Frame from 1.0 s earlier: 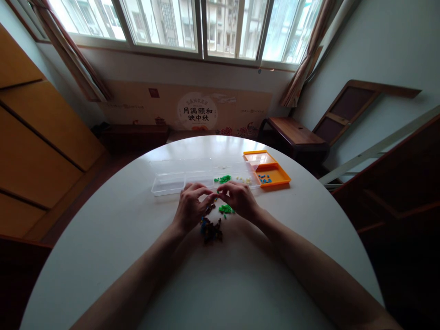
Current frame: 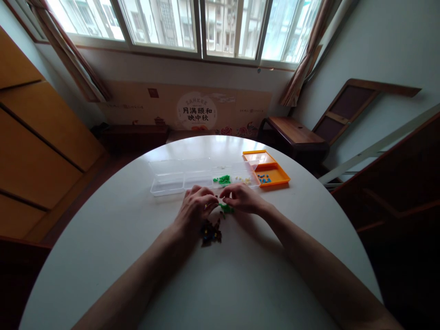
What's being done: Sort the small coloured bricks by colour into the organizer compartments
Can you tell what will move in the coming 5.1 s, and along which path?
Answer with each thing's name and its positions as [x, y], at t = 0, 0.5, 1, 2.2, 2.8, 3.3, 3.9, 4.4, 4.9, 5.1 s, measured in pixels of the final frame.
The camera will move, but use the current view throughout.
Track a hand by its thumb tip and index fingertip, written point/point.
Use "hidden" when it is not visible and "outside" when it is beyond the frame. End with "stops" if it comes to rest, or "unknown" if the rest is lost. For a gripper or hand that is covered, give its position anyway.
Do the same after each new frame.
small green brick: [221, 204] [217, 196] hidden hidden hidden hidden hidden hidden hidden hidden
small green brick: hidden hidden hidden hidden hidden hidden [221, 207] [222, 198] [218, 198] [222, 186]
left hand: [218, 204]/[218, 207] [214, 196]/[212, 197] [216, 203]/[220, 200] [210, 198]/[210, 197] [218, 206]/[227, 201] [221, 209]/[225, 207] [221, 206]/[220, 209] [222, 199]/[221, 202] [217, 202]/[213, 202] [215, 204]/[213, 205]
right hand: [225, 200]/[219, 201] [220, 195]/[220, 196] [229, 180]/[226, 179] [226, 187]/[223, 187] [230, 183]/[227, 182] [236, 211]/[231, 209] [229, 210]/[227, 208] [223, 201]/[218, 201] [220, 200]/[219, 199] [224, 186]/[221, 187]

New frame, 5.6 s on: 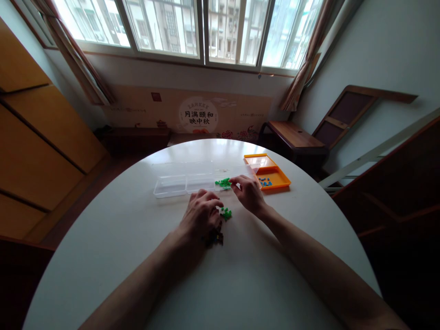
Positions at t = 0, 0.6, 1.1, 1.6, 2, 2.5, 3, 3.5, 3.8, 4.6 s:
small green brick: hidden [224, 211] [223, 199] [222, 196] [225, 178] hidden hidden hidden hidden hidden
small green brick: hidden hidden hidden hidden hidden hidden [222, 200] [220, 198] [225, 187] hidden
left hand: [218, 211]/[224, 209] [222, 209]/[223, 212] [221, 200]/[221, 201] [218, 200]/[219, 197] [217, 202]/[219, 201] [223, 215]/[225, 216] [220, 199]/[220, 201] [218, 194]/[219, 198] [217, 196]/[217, 198] [226, 213]/[231, 212]
right hand: [233, 184]/[228, 183] [235, 191]/[231, 190] [224, 201]/[222, 203] [225, 197]/[223, 198] [228, 179]/[225, 180] [233, 187]/[230, 187] [228, 195]/[224, 194] [222, 199]/[221, 200] [227, 188]/[226, 189] [235, 182]/[232, 183]

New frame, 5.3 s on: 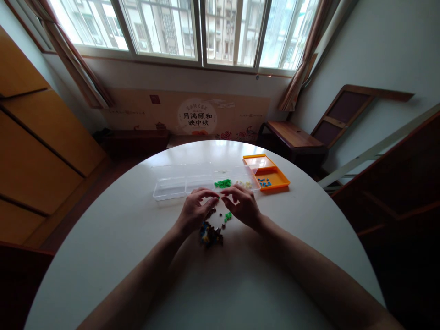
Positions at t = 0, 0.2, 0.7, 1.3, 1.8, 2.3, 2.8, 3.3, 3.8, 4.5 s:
small green brick: [220, 197] [219, 198] [224, 186] hidden hidden hidden hidden hidden hidden hidden
small green brick: hidden hidden hidden hidden hidden hidden hidden hidden [229, 215] [218, 199]
left hand: [217, 198]/[219, 198] [218, 197]/[219, 198] [218, 198]/[218, 200] [230, 224]/[226, 218] [226, 217]/[226, 219] [216, 195]/[217, 196] [215, 194]/[216, 196] [223, 206]/[224, 206] [228, 216]/[231, 218] [217, 197]/[218, 197]
right hand: [224, 197]/[221, 195] [220, 199]/[220, 200] [227, 186]/[225, 188] [235, 183]/[232, 183] [235, 186]/[231, 186] [222, 198]/[219, 199] [222, 195]/[221, 197] [230, 182]/[227, 183] [234, 186]/[230, 186] [221, 198]/[219, 200]

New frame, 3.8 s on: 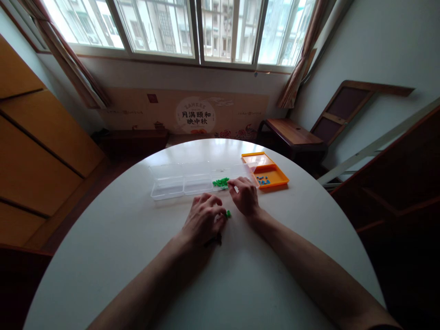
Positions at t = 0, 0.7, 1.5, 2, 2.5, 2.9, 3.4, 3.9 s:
small green brick: [225, 214] [214, 198] hidden hidden hidden hidden hidden hidden
small green brick: hidden hidden hidden [223, 209] [214, 196] [225, 182] hidden hidden
left hand: [224, 216]/[227, 217] [212, 196]/[214, 197] [222, 214]/[225, 211] [223, 207]/[223, 211] [213, 192]/[215, 196] [220, 201]/[219, 203] [227, 216]/[232, 214] [223, 209]/[224, 213]
right hand: [230, 185]/[227, 185] [217, 198]/[215, 200] [228, 183]/[225, 184] [227, 187]/[223, 188] [216, 197]/[215, 199] [226, 181]/[224, 183] [230, 181]/[226, 181] [228, 186]/[224, 186]

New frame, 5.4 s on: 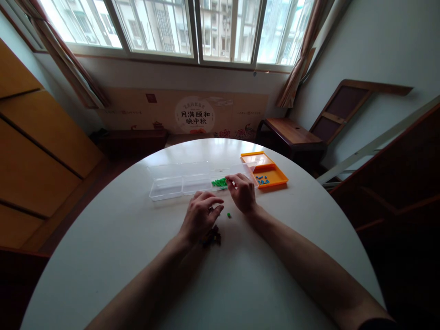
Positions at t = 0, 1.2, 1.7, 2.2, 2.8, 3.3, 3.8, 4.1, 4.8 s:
small green brick: [229, 215] [216, 196] [222, 182] hidden hidden hidden hidden hidden hidden
pile of mixed brown, blue and yellow bricks: [212, 237] [212, 237] [212, 237] [212, 237] [210, 239] [213, 229] [215, 221] [216, 216] [216, 216]
small blue brick: hidden hidden hidden hidden hidden hidden [193, 241] [193, 232] [188, 234]
left hand: [222, 205]/[225, 203] [215, 195]/[215, 197] [205, 190]/[205, 193] [191, 190]/[195, 185] [188, 191]/[192, 189] [186, 195]/[191, 193] [191, 210]/[193, 211] [193, 231]/[189, 234] [186, 233]/[186, 238]
right hand: [228, 180]/[224, 180] [218, 197]/[217, 197] [224, 184]/[221, 183] [220, 200]/[211, 197] [210, 264]/[198, 218] [197, 242]/[194, 240] [214, 214]/[208, 207] [218, 210]/[212, 209] [217, 216]/[212, 217]

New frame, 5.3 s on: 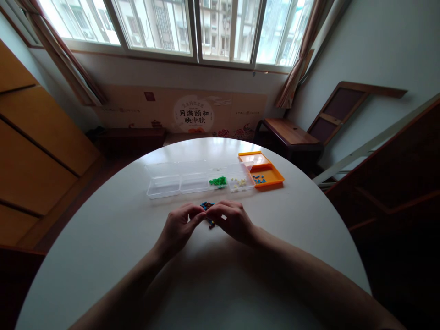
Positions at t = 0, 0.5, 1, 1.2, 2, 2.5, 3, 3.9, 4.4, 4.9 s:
small blue brick: [206, 214] [245, 176] hidden hidden hidden hidden hidden hidden hidden hidden
small blue brick: [192, 224] [192, 224] [192, 224] [192, 224] [194, 222] [204, 215] [231, 189] hidden hidden hidden
small blue brick: [195, 220] [195, 220] [195, 220] [195, 220] [195, 220] hidden hidden [198, 218] [209, 219] [252, 176]
left hand: [206, 213]/[206, 216] [204, 213]/[202, 214] [191, 214]/[198, 211] [189, 218]/[197, 214] [193, 221]/[193, 223] [204, 215]/[203, 217] [205, 217]/[203, 218] [200, 218]/[202, 219] [208, 216]/[206, 220] [200, 216]/[202, 214]
right hand: [209, 215]/[207, 217] [247, 177]/[246, 181] [271, 169]/[269, 169] [264, 170]/[263, 170] [238, 187]/[235, 187] [216, 210]/[214, 209] [234, 190]/[234, 192] [257, 175]/[254, 174] [211, 222]/[211, 223] [252, 176]/[253, 178]

